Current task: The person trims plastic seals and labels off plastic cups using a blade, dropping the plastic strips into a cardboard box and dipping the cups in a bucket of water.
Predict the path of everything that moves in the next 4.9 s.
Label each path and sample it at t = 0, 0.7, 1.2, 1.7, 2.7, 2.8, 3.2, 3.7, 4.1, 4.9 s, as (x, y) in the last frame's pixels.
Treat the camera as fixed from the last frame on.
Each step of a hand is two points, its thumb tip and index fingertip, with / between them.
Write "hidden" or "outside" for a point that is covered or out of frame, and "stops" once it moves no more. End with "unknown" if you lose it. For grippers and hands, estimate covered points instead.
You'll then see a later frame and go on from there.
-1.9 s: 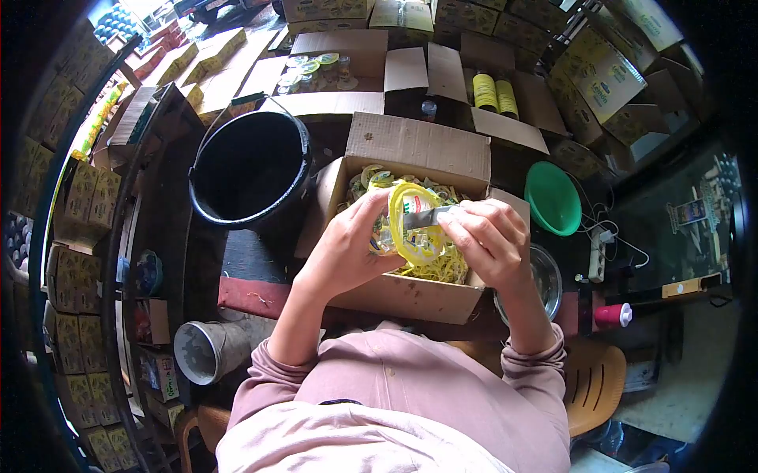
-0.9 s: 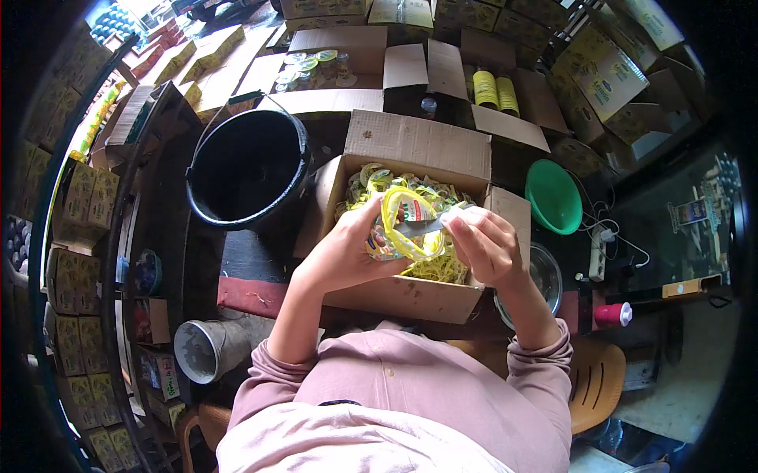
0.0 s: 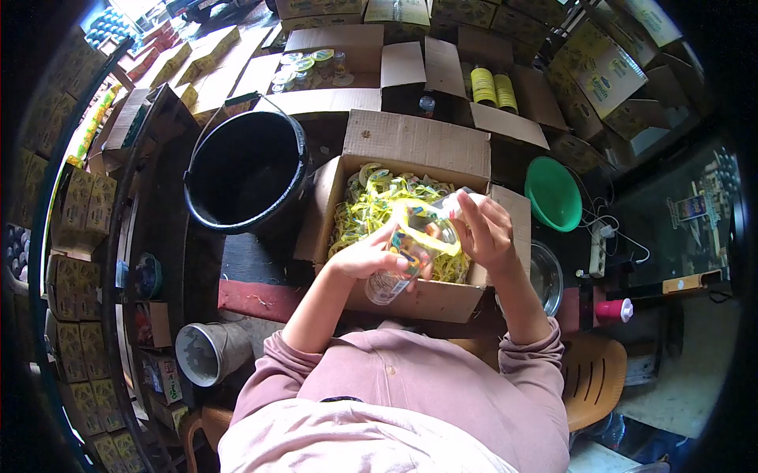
clear plastic cup with yellow rim: (407, 250) (413, 253) (418, 237) (425, 234) (413, 275) (412, 275) (411, 277) (398, 269) (389, 255) (380, 216)
metal cutter blade: (444, 209) (443, 215) (450, 215) (457, 214) (431, 229) (429, 231) (431, 230) (444, 210) (467, 184) (459, 207)
left hand: (404, 269)/(432, 230) (424, 284)/(432, 241) (419, 256)/(427, 205) (428, 269)/(434, 227) (395, 278)/(444, 286) (392, 274)/(444, 289) (385, 264)/(436, 291) (370, 254)/(427, 273) (382, 262)/(408, 249) (387, 237)/(369, 187)
right hand: (452, 211)/(457, 186) (450, 226)/(448, 197) (464, 212)/(467, 184) (456, 222)/(457, 193) (443, 239)/(441, 215) (441, 238)/(438, 215) (435, 239)/(438, 220) (453, 215)/(451, 208) (485, 188)/(482, 183) (491, 196)/(484, 176)

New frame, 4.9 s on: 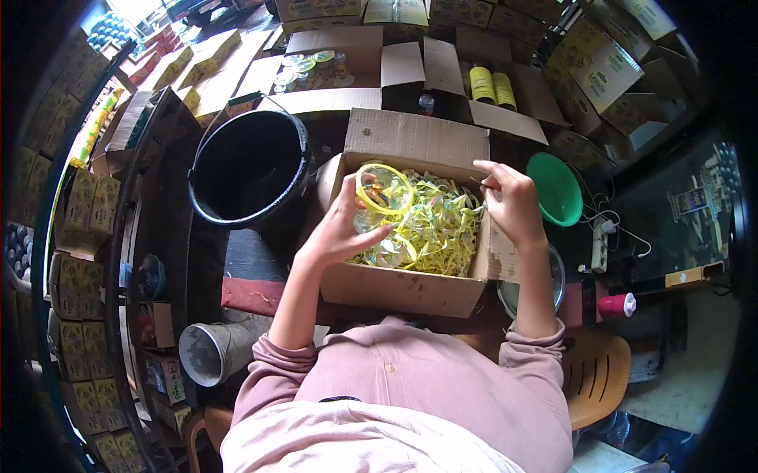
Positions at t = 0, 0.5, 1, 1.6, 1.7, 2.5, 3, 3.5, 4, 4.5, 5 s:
clear plastic cup with yellow rim: (380, 207) (395, 206) (393, 208) (395, 207) (395, 208) (409, 221) (405, 216) (410, 224) (411, 230) (415, 237) (414, 235)
metal cutter blade: (457, 195) (450, 211) (441, 214) (439, 216) (441, 217) (454, 208) stops
left hand: (388, 227)/(370, 179) (412, 228)/(379, 181) (412, 236)/(374, 179) (416, 235)/(368, 183) (413, 237)/(368, 186) (407, 246)/(379, 201) (403, 247)/(378, 197) (399, 253)/(386, 203) (408, 261)/(382, 199) (408, 270)/(381, 196) (407, 271)/(390, 192)
right hand: (489, 187)/(482, 167) (441, 226)/(453, 217) (430, 233)/(447, 213) (432, 234)/(445, 214) (433, 235)/(445, 214) (448, 227)/(457, 205) (444, 230)/(454, 207) (448, 230)/(454, 203) stops

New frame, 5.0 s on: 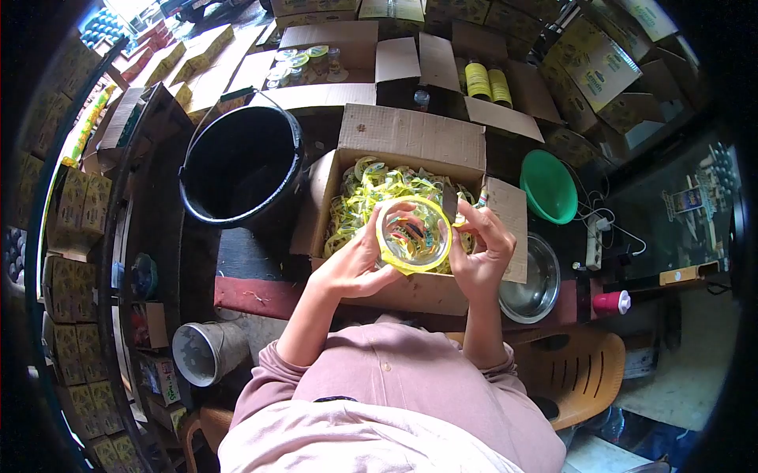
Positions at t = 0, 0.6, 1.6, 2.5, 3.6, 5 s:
clear plastic cup with yellow rim: (412, 235) (391, 216) (402, 222) (401, 216) (409, 222) (412, 241)
left hand: (405, 271)/(388, 191) (414, 244)/(386, 185) (413, 248)/(380, 192) (414, 244)/(377, 188) (411, 253)/(377, 191) (421, 276)/(415, 208)
right hand: (450, 230)/(456, 200) (435, 233)/(454, 207) (439, 232)/(470, 205) (439, 238)/(472, 209) (446, 229)/(478, 201) (445, 231)/(470, 199)

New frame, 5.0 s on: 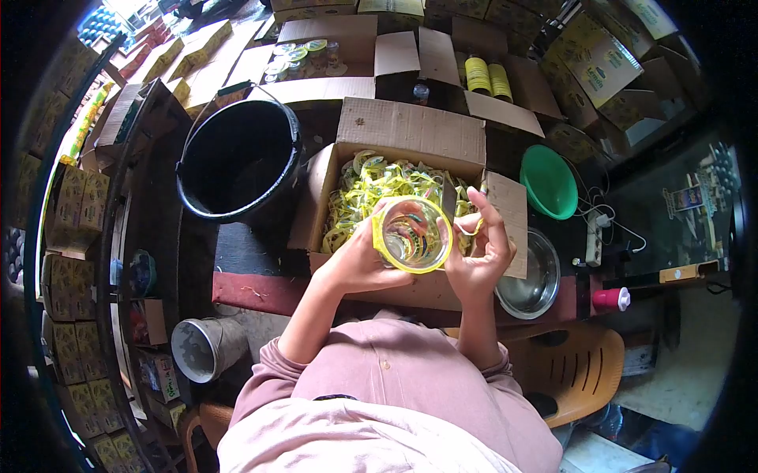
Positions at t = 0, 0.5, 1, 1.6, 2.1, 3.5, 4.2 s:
clear plastic cup with yellow rim: (411, 235) (400, 210) (397, 212) (401, 214) (405, 224) (401, 210) (405, 215)
left hand: (420, 271)/(414, 202) (421, 246)/(400, 184) (418, 245)/(393, 184) (418, 248)/(397, 188) (416, 260)/(407, 198) (420, 249)/(397, 183) (420, 254)/(403, 189)
right hand: (444, 226)/(470, 193) (439, 226)/(463, 201) (438, 232)/(453, 218) (439, 229)/(455, 210) (439, 222)/(457, 204) (439, 233)/(456, 217) (448, 227)/(467, 211)

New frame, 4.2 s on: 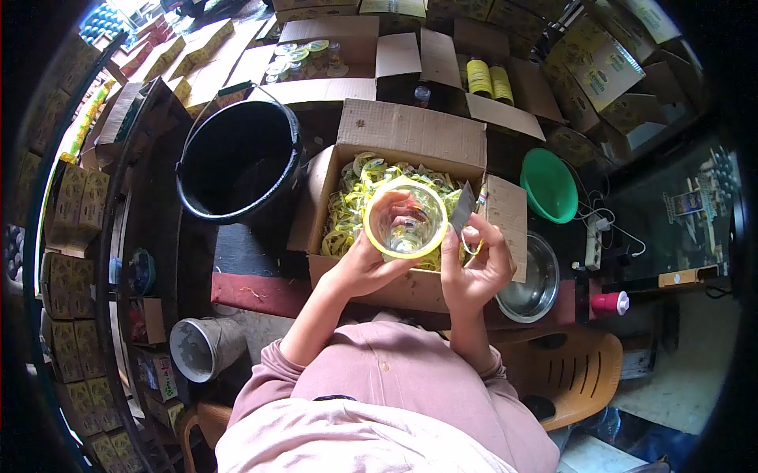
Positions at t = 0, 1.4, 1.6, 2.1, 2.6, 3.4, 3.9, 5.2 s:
clear plastic cup with yellow rim: (405, 220) (414, 236) (412, 237) (405, 219) (406, 229) (396, 218) (395, 216) (401, 211)
metal cutter blade: (463, 209) (456, 211) (454, 213) (448, 203) (446, 211) (451, 213) (444, 218) (450, 217)
left hand: (420, 259)/(403, 194) (412, 272)/(418, 208) (409, 271)/(420, 210) (420, 254)/(402, 187) (414, 259)/(411, 203) (425, 252)/(406, 187) (424, 249)/(399, 187) (420, 244)/(402, 183)
right hand: (448, 232)/(467, 217) (450, 234)/(462, 215) (452, 238)/(460, 219) (448, 230)/(456, 207) (446, 234)/(455, 211) (445, 232)/(459, 213) (436, 238)/(450, 224) (445, 236)/(457, 222)

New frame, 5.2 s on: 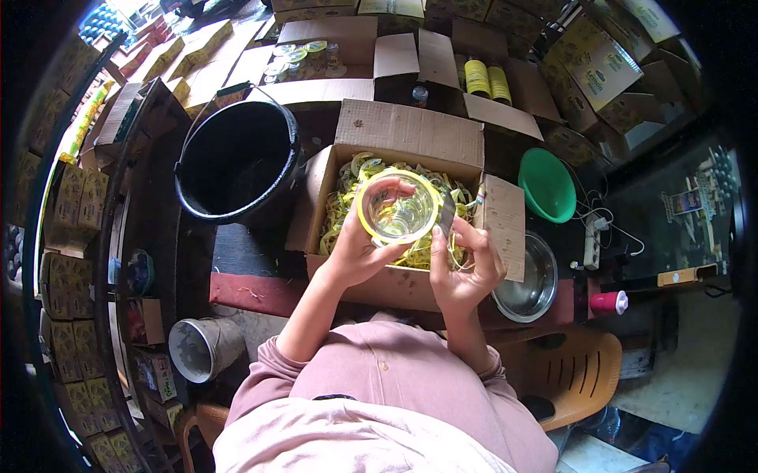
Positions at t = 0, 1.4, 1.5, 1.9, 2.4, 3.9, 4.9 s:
clear plastic cup with yellow rim: (398, 209) (412, 232) (410, 231) (400, 221) (407, 236) (406, 233) (392, 228)
metal cutter blade: (447, 215) (456, 204) (455, 203) (448, 216) (453, 209) (449, 211) (468, 210)
left hand: (417, 242)/(398, 182) (417, 264)/(413, 197) (418, 267)/(412, 195) (424, 253)/(409, 190) (421, 273)/(422, 208) (416, 270)/(414, 202) (408, 259)/(403, 202)
right hand: (441, 235)/(453, 220) (446, 230)/(478, 201) (446, 229)/(479, 199) (440, 241)/(472, 208) (445, 236)/(478, 204) (439, 236)/(471, 213) (453, 238)/(492, 203)

